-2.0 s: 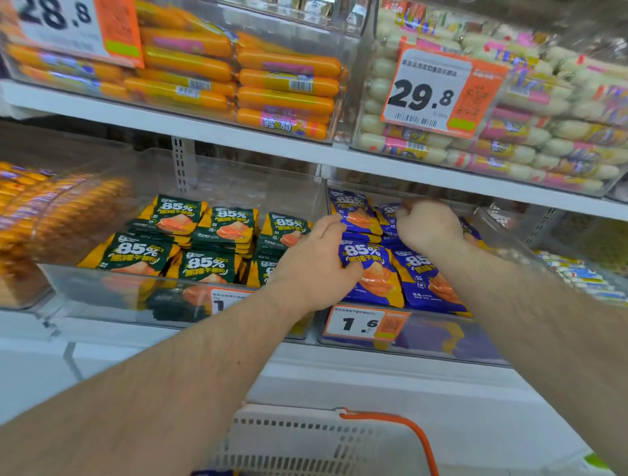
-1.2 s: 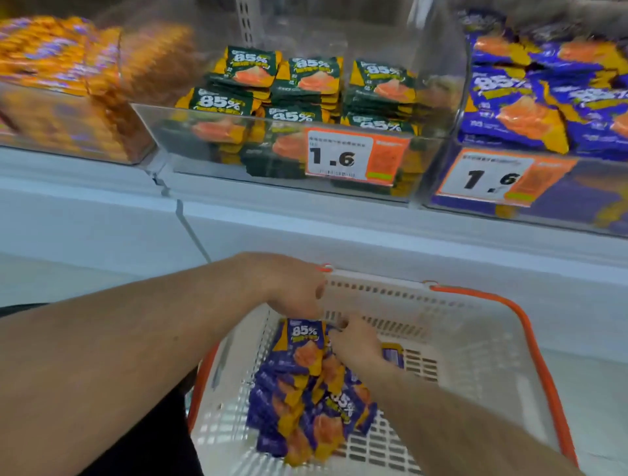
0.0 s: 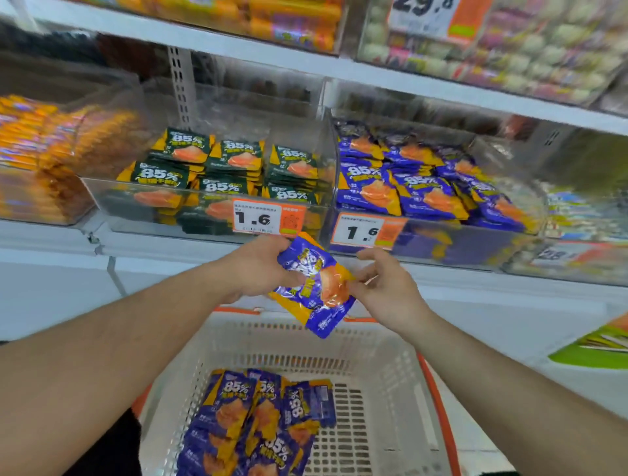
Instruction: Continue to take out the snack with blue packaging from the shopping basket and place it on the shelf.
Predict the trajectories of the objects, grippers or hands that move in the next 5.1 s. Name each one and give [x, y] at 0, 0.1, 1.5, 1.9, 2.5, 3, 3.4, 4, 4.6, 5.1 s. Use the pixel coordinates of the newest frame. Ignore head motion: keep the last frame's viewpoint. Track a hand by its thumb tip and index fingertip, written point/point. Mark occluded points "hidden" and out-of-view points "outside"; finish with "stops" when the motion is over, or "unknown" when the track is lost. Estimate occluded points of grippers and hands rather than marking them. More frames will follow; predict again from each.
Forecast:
blue 85% snack packet: [316, 285] [322, 282] [441, 153] [449, 157] [463, 163] stops
blue 85% snack packet: [230, 402] [230, 402] [230, 402] [230, 402] [230, 402] [230, 402] [229, 398] [262, 380] [315, 302] [381, 161]
left hand: [303, 282]/[299, 274] [311, 276]/[310, 267] [385, 169]/[359, 147] [387, 167]/[362, 145] [345, 253]/[346, 230] [259, 347]/[258, 339] [265, 337]/[265, 333] [283, 324]/[275, 311] [291, 263]/[299, 263] [313, 215]/[321, 183]
right hand: [345, 284]/[351, 263] [335, 290]/[351, 252] [433, 149]/[458, 150] unknown

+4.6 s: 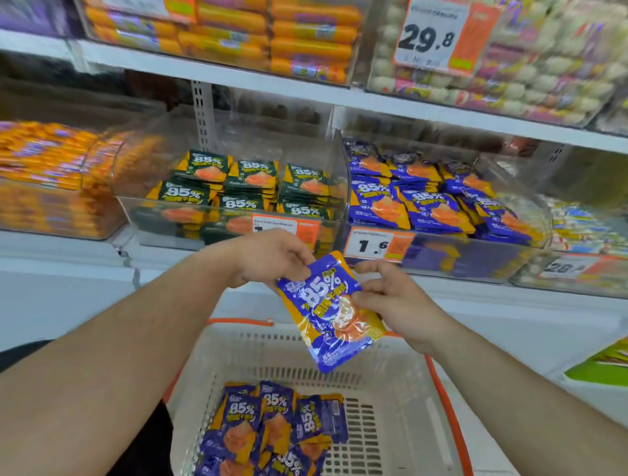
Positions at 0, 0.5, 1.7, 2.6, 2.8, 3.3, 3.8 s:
blue 85% snack packet: [330, 311] [390, 179] [379, 197] stops
blue 85% snack packet: hidden hidden [274, 397] [302, 346] [321, 323] [382, 247] [427, 188]
left hand: [306, 274]/[314, 274] [327, 230]/[334, 199] [260, 353]/[261, 352] [278, 318]/[263, 319] [294, 300]/[292, 303] [350, 217]/[355, 229] [353, 246]/[356, 199]
right hand: [351, 303]/[348, 278] [406, 175]/[415, 158] [265, 414]/[275, 410] [327, 332]/[317, 333] [344, 311]/[333, 303] [375, 283]/[392, 235] [414, 192]/[430, 193]

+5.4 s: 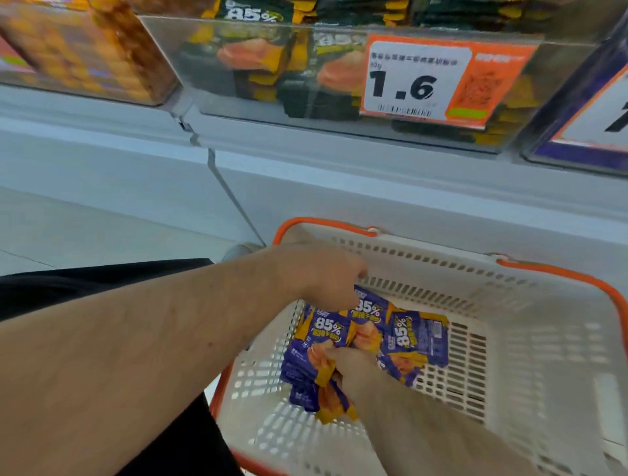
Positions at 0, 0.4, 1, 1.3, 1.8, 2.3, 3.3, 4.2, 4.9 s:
blue 85% snack packet: hidden hidden [373, 330] [419, 311] [533, 241] outside outside hidden outside
blue 85% snack packet: [416, 336] [416, 336] [416, 336] [416, 336] [416, 336] [416, 336] [416, 336] [410, 335] [454, 309]
left hand: [359, 288]/[370, 271] [356, 287]/[370, 272] [379, 279]/[383, 266] [420, 281]/[403, 233] [539, 223]/[547, 213] outside outside [406, 276]/[413, 275] [425, 268]/[422, 240]

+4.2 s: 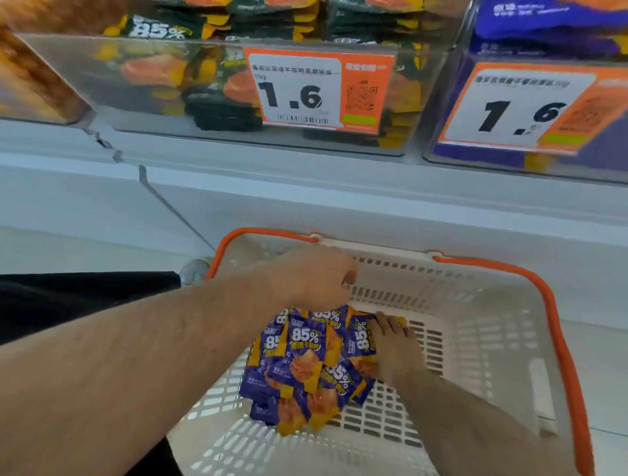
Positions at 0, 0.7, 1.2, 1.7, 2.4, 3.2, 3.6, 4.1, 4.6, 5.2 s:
blue 85% snack packet: [371, 337] [396, 308] [439, 232] outside outside outside outside stops
blue 85% snack packet: [304, 353] [304, 353] [304, 353] [304, 353] [304, 353] [304, 353] [304, 353] [302, 353] [312, 329] [439, 264]
left hand: [345, 280]/[355, 277] [356, 270]/[356, 243] [394, 165]/[395, 189] outside outside outside [340, 273]/[359, 235] [313, 293]/[325, 287] [323, 281]/[324, 257] [401, 191]/[424, 187]
right hand: [360, 362]/[373, 315] [424, 308]/[413, 306] [411, 283]/[475, 226] outside outside outside [376, 220]/[372, 228] [305, 345]/[329, 316] [332, 306]/[329, 302] [462, 202]/[496, 156]

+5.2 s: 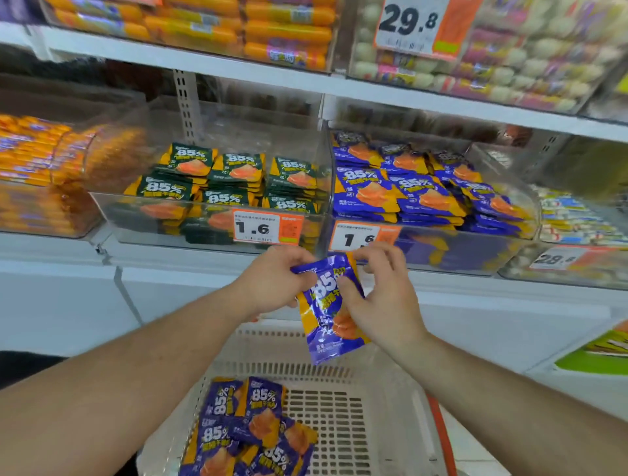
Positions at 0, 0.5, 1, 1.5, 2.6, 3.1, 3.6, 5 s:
blue 85% snack packet: [332, 306] [408, 185] [398, 148] [389, 146] [400, 151] stops
blue 85% snack packet: [262, 410] [262, 410] [262, 410] [262, 410] [262, 410] [272, 404] [279, 400] [456, 161]
left hand: [312, 274]/[322, 272] [358, 165]/[353, 153] [357, 177]/[347, 161] [358, 177]/[348, 161] [259, 331]/[261, 322] [257, 344]/[255, 354] [264, 340]/[267, 340] [385, 152]/[375, 139]
right hand: [338, 277]/[350, 257] [390, 221]/[408, 184] [382, 136]/[406, 156] [389, 153]/[397, 157] [296, 329]/[298, 346] unknown

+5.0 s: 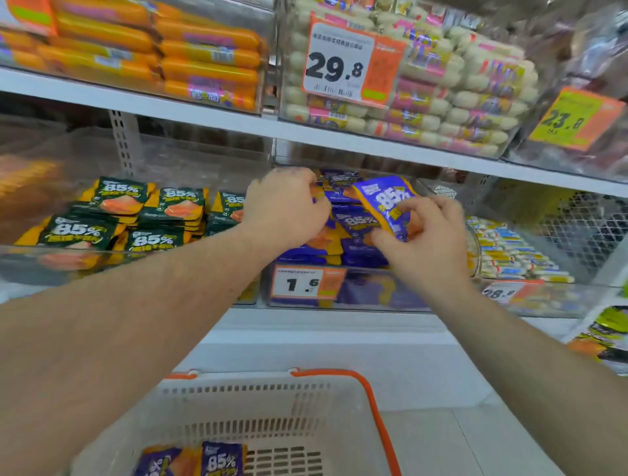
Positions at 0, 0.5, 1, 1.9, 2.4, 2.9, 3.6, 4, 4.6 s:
blue 85% snack packet: [391, 206] [384, 197] [381, 192] [399, 200] stops
blue 85% snack packet: [223, 460] [223, 460] [223, 460] [223, 460] outside outside [255, 372] [319, 247] [301, 221]
left hand: [323, 193]/[314, 179] [320, 206]/[292, 192] [319, 207]/[294, 187] [189, 415]/[185, 423] [198, 427]/[196, 429] [198, 424]/[207, 417] [222, 346]/[213, 357] [250, 256]/[238, 216] [259, 292]/[260, 239]

